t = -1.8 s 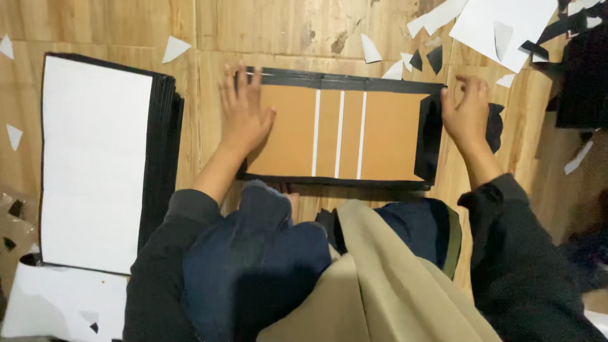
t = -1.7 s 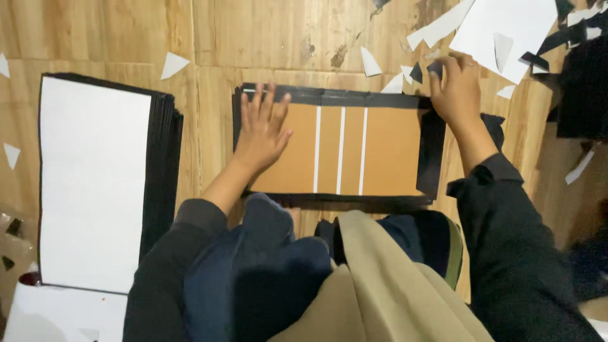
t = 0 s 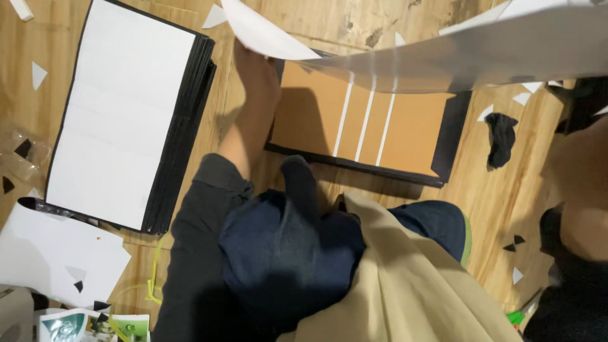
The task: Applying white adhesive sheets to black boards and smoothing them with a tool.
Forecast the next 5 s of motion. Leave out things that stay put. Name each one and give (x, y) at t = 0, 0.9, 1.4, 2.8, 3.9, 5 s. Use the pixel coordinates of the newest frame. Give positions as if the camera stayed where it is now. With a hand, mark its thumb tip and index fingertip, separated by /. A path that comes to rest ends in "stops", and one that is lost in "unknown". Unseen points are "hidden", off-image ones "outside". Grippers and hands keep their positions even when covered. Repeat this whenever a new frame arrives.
white adhesive sheet: (418, 52) (377, 125) (374, 121) (369, 125) stops
black smoothing cloth: (501, 140) (501, 140) (501, 140) (501, 140) (490, 138) (385, 182)
left hand: (257, 42)/(256, 29) (268, 101)/(284, 70) (271, 92)/(281, 65) (264, 98)/(278, 71) (308, 103)/(297, 72) (337, 158)/(343, 127)
right hand: (572, 134)/(546, 76) (473, 137)/(477, 115) (470, 131)/(471, 108) (470, 136)/(465, 107) (481, 147)/(493, 131) (391, 186)/(378, 181)

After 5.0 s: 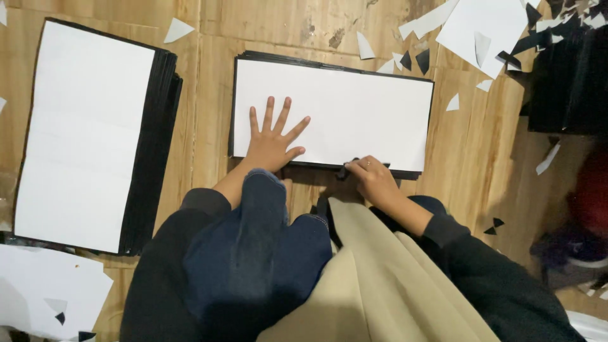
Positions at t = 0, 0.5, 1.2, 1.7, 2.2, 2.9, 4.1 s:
black smoothing cloth: (355, 168) (336, 87) (315, 76) (314, 115) (423, 128) (341, 84) (272, 99)
left hand: (306, 149)/(308, 118) (300, 148)/(298, 115) (274, 139)/(264, 110) (278, 134)/(269, 105) (281, 136)/(276, 107) (274, 136)/(262, 106) (232, 142)/(229, 123)
right hand: (363, 173)/(350, 169) (340, 83)/(334, 81) (319, 69)/(316, 68) (316, 131)/(302, 104) (405, 143)/(426, 122) (328, 106)/(328, 82) (277, 125)/(261, 104)

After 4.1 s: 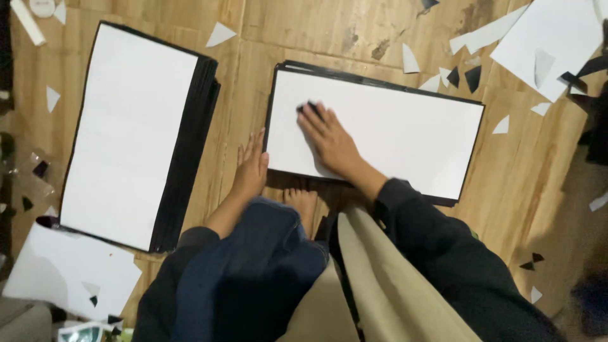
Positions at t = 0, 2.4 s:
black smoothing cloth: (310, 112) (539, 218)
left hand: (265, 152)/(264, 132) (252, 118)/(258, 106)
right hand: (312, 138)/(298, 117) outside

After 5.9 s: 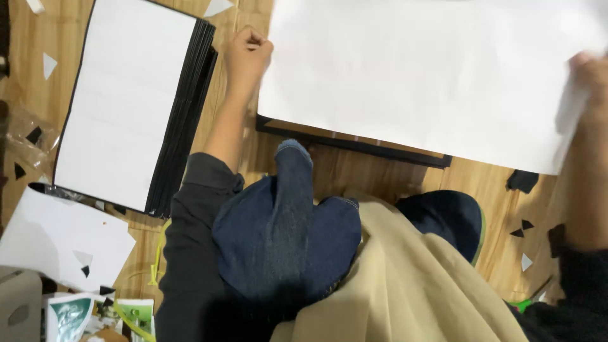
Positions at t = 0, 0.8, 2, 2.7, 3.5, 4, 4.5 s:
white adhesive sheet: (423, 71) (371, 93) (364, 98) stops
black smoothing cloth: (523, 180) (523, 180) (523, 180) (523, 180) (523, 180) (515, 140) (318, 99)
left hand: (268, 48)/(265, 50) (267, 67)/(278, 41) (270, 71)/(282, 43) (275, 70)/(286, 40) (332, 65)/(335, 37) (318, 100)/(311, 68) (303, 100)/(305, 71)
right hand: (585, 56)/(590, 79) (471, 95)/(471, 85) (463, 99)/(464, 85) (464, 99)/(466, 86) (422, 84)/(447, 61) (513, 136)/(520, 132) (304, 125)/(307, 96)

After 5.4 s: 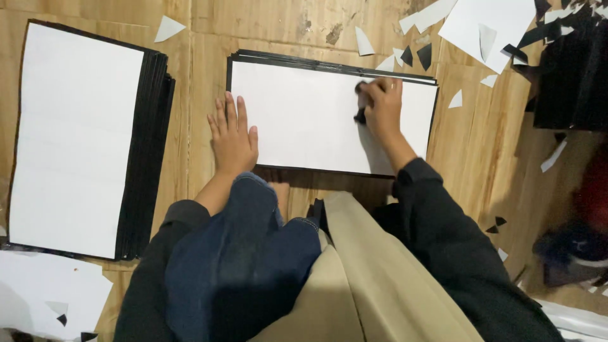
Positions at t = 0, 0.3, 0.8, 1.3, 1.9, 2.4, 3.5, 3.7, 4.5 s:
black smoothing cloth: (364, 101) (348, 155) (329, 103) (317, 102) (292, 98) (253, 118) (304, 93) (305, 101) (323, 219)
left hand: (254, 127)/(241, 98) (253, 124)/(239, 95) (268, 145)/(265, 112) (264, 141)/(263, 112) (230, 123)/(224, 97) (212, 120)/(215, 93) (268, 146)/(269, 117) (268, 147)/(267, 118) (296, 177)/(297, 134)
right hand: (368, 96)/(362, 89) (354, 155)/(345, 149) (330, 71)/(328, 74) (326, 88)/(318, 72) (304, 102)/(290, 81) (274, 133)/(250, 119) (308, 93)/(308, 97) (317, 103)/(309, 103) (326, 206)/(322, 207)

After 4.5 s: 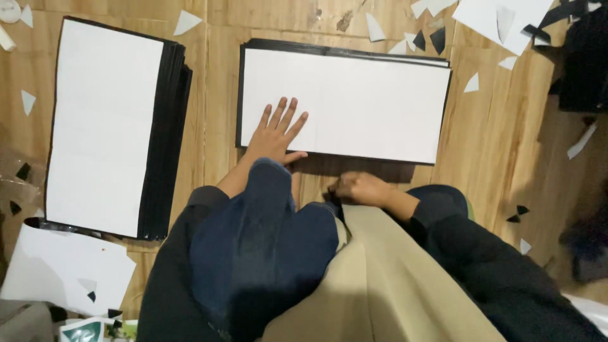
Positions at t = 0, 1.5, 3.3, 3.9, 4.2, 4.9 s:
black smoothing cloth: (333, 195) (365, 188) (472, 170) stops
black-edged brown board: hidden hidden hidden (330, 115) (337, 105) (340, 103)
left hand: (308, 158)/(308, 115) (308, 157)/(310, 116) (281, 108)/(283, 89) (243, 94)/(224, 83) (247, 88)/(229, 77) (256, 88)/(231, 62)
right hand: (337, 186)/(333, 187) (372, 172)/(366, 164) outside (414, 171)/(414, 153) (418, 118)/(442, 94) (450, 54)/(459, 50)

